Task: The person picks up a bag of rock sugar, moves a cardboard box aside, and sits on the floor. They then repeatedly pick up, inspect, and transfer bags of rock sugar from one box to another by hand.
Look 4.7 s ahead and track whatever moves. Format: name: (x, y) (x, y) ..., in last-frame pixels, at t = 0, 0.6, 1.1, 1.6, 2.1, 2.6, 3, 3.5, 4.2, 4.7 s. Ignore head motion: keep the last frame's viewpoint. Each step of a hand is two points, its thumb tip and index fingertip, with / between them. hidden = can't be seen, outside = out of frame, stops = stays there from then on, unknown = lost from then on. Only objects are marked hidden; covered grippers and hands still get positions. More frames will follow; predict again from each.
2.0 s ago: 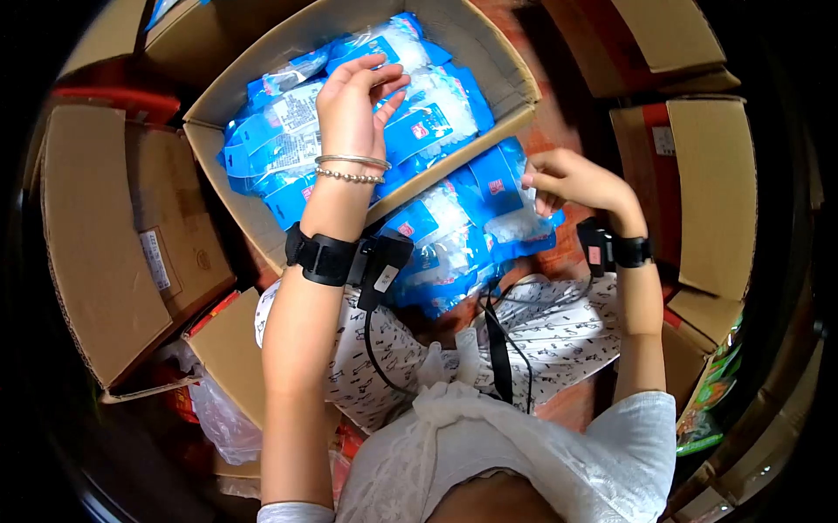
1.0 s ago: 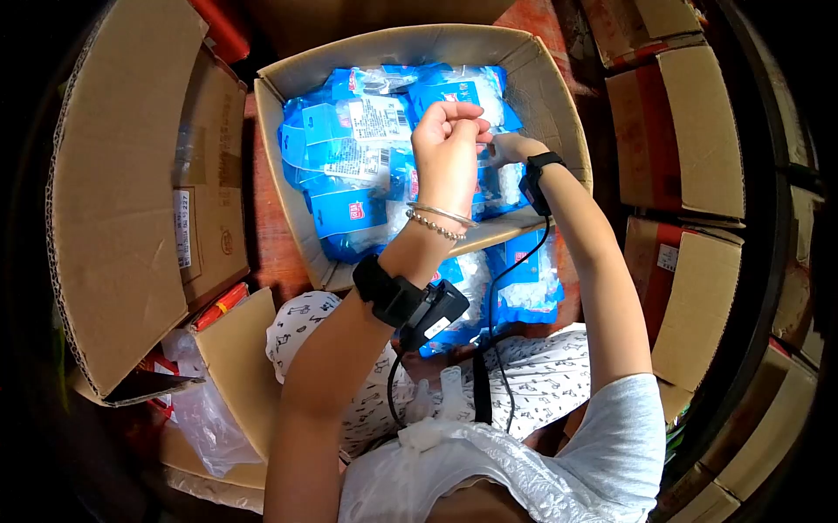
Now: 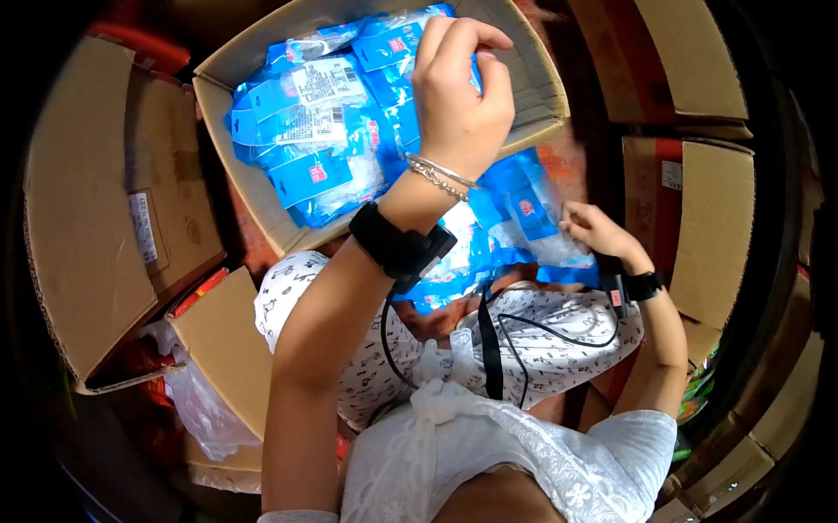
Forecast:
blue rock sugar bag: (540, 222) (519, 216) stops
blue rock sugar bag: (399, 46) (399, 46) (399, 46) (399, 46) (387, 55) (395, 57) (399, 56) (543, 15) (639, 235) (445, 243)
blue rock sugar bag: hidden hidden hidden hidden hidden hidden hidden (525, 129) (597, 319) (608, 247)
left hand: (486, 52)/(500, 48) (358, 63)/(353, 53) (304, 68)/(300, 63) (315, 63)/(312, 60) (322, 63)/(320, 59) (306, 67)/(304, 62) (319, 66)/(315, 61) (445, 37)/(488, 72) (545, 195)/(549, 175) (410, 229)/(403, 219)
right hand: (565, 226)/(572, 228) (533, 191)/(532, 184) (429, 81)/(414, 43) (435, 47)/(466, 35) (420, 64)/(450, 53) (430, 77)/(465, 81) (454, 60)/(466, 62) (595, 36)/(618, 67) (732, 277)/(716, 296) (692, 241)/(678, 263)

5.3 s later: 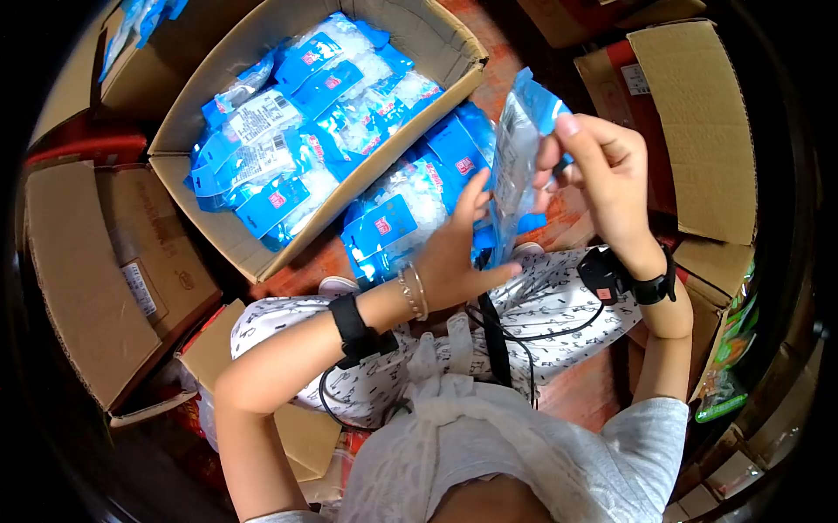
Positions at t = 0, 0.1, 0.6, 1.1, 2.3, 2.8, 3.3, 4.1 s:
blue rock sugar bag: (521, 163) (507, 149) (437, 189) (434, 192) (430, 175) (430, 175) hidden hidden
pair of blue rock sugar bags: (330, 67) (330, 67) (330, 67) (330, 67) (333, 62) (333, 0) (445, 101) (433, 195)
left hand: (511, 266)/(485, 175) (491, 247)/(477, 168) (388, 214)/(409, 192) (413, 185)/(406, 183) (290, 73)/(286, 80) outside (373, 7)/outside (403, 198)/(407, 203)
right hand: (562, 121)/(545, 164) (542, 131)/(521, 167) (444, 142)/(437, 160) (420, 154)/(410, 141) (392, 88)/(384, 74) (397, 85)/(399, 75) (545, 83)/(485, 83) (461, 163)/(472, 142)

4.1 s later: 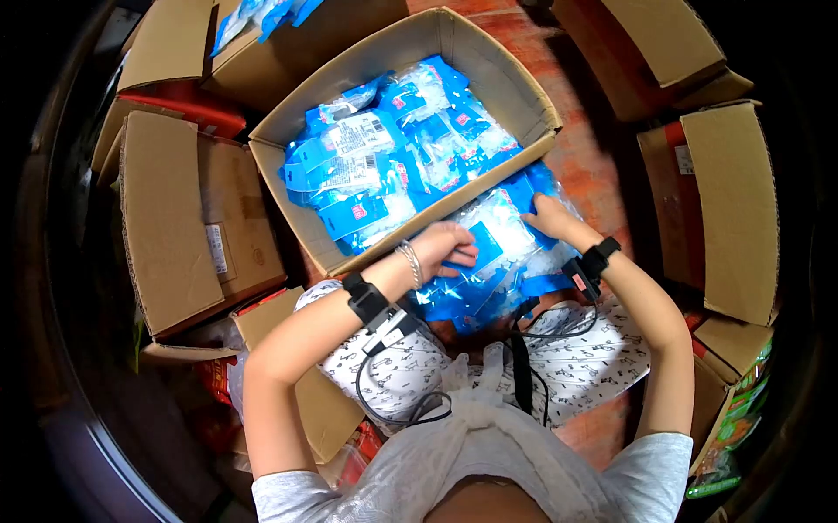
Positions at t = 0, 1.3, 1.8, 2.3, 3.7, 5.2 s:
pair of blue rock sugar bags: (495, 239) (464, 259) stops
blue rock sugar bag with white label: (340, 174) (357, 171) (365, 183) (366, 183) (365, 163) (503, 266)
left hand: (471, 236)/(473, 241) (344, 215)/(338, 199) (342, 199)/(322, 187) (298, 199)/(304, 217) (327, 179)/(319, 176) (368, 85)/(373, 70)
right hand: (524, 217)/(537, 200) (451, 139)/(447, 128) (453, 141)/(450, 128) (454, 142)/(450, 128) (455, 142)/(452, 134) (526, 269)/(517, 262)

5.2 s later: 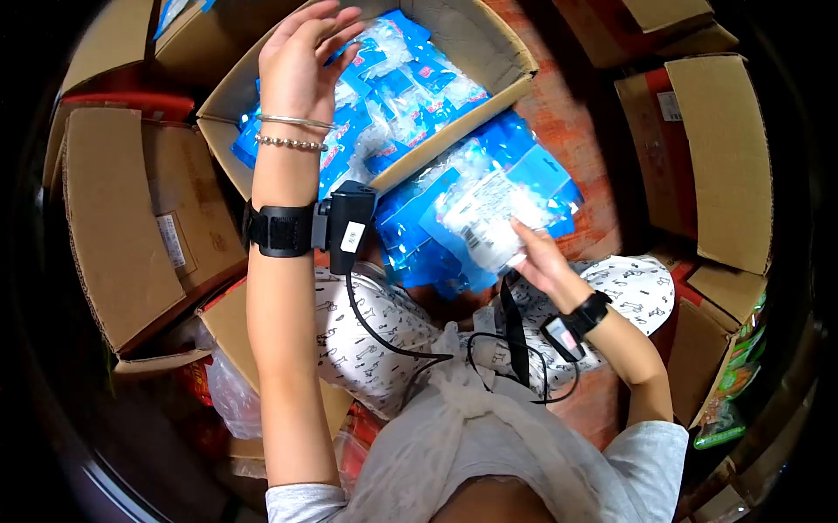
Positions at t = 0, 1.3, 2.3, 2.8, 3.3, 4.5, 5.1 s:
blue rock sugar bag with white label: (495, 216) (376, 198) (376, 198) (376, 198) (376, 198) hidden hidden
blue rock sugar bag with white label: hidden (313, 102) (323, 102) (502, 42) (491, 186) (467, 189) (467, 189)
crumpled blue rock sugar bag: (301, 62) (301, 62) (301, 62) (307, 60) (314, 57) (326, 65) (443, 32)
left hand: (327, 19)/(333, 5) (290, 116)/(283, 125) (297, 77)/(288, 84) (295, 17)/(305, 11) (276, 66)/(281, 61) (293, 70)/(294, 67) (422, 79)/(427, 69)
right hand: (514, 220)/(503, 213) (385, 108)/(386, 90) (378, 114)/(377, 69) (512, 61)/(506, 60) (511, 211)/(504, 208) (415, 74)/(422, 64) (439, 26)/(404, 39)

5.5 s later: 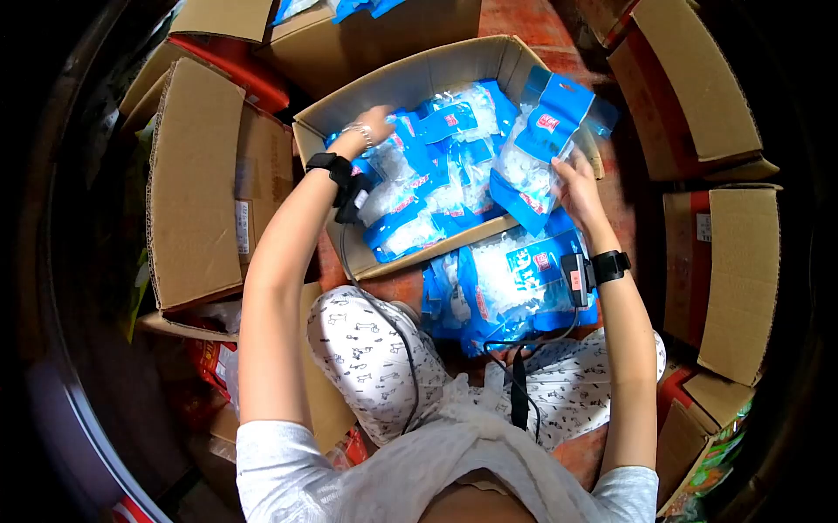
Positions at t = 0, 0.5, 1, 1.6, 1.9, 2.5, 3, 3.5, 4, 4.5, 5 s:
crumpled blue rock sugar bag: (542, 146) (533, 154) (537, 156) (540, 159) (558, 162) (610, 186) (596, 168) (498, 117) (369, 134) (425, 128) (399, 161)
blue rock sugar bag: (389, 183) (389, 183) (397, 175) (523, 137) (522, 224) (524, 337) (537, 353) (558, 338) (557, 333) (482, 278) (485, 353)
blue rock sugar bag: (409, 157) (409, 157) (410, 155) (436, 109) (503, 116) (568, 306) (586, 334) (595, 313) (580, 309) (481, 239) (470, 337)
left hand: (392, 123)/(392, 110) (371, 155)/(356, 132) (381, 160)/(367, 142) (381, 126)/(371, 120) (362, 126)/(326, 134) (511, 301)/(502, 293) (540, 316)/(548, 306) (524, 297)/(536, 289) (518, 307)/(527, 293) (408, 260)/(410, 243) (390, 274)/(395, 265)
right hand: (555, 160)/(552, 141) (549, 165)/(549, 144) (549, 167)/(549, 149) (552, 166)/(553, 150) (572, 173)/(572, 155) (631, 206)/(628, 187) (644, 178)/(642, 172) (587, 110)/(584, 104) (458, 111)/(461, 118) (504, 111)/(504, 119) (456, 149)/(457, 153)

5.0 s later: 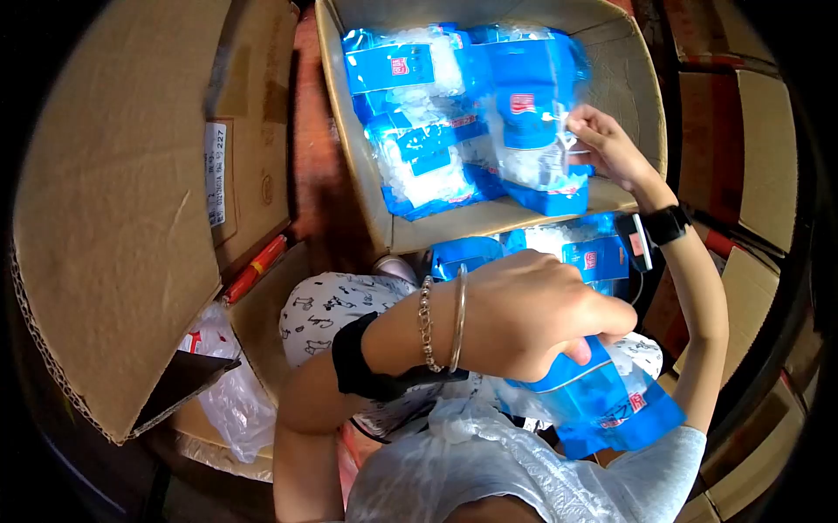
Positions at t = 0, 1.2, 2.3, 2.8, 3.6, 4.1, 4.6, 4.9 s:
crumpled blue rock sugar bag: (533, 124) (393, 86) stops
blue rock sugar bag: (576, 386) (563, 252) (502, 51) (434, 7) (442, 9) (532, 119) (510, 149) (500, 141)
blue rock sugar bag: (628, 412) (644, 220) (639, 92) (536, 51) (530, 53) (625, 62) (667, 132) (671, 140)
left hand: (570, 344)/(587, 339) (578, 198)/(575, 177) (458, 21)/outside outside outside (514, 46)/(517, 34) (508, 81)/(522, 73) (477, 92)/(505, 68)
right hand: (571, 123)/(567, 127) (648, 115)/(583, 146) (696, 132)/(679, 125) (585, 71)/(574, 68) (586, 78)/(578, 79) (668, 97)/(658, 86) (702, 174)/(691, 163) (705, 186)/(695, 175)

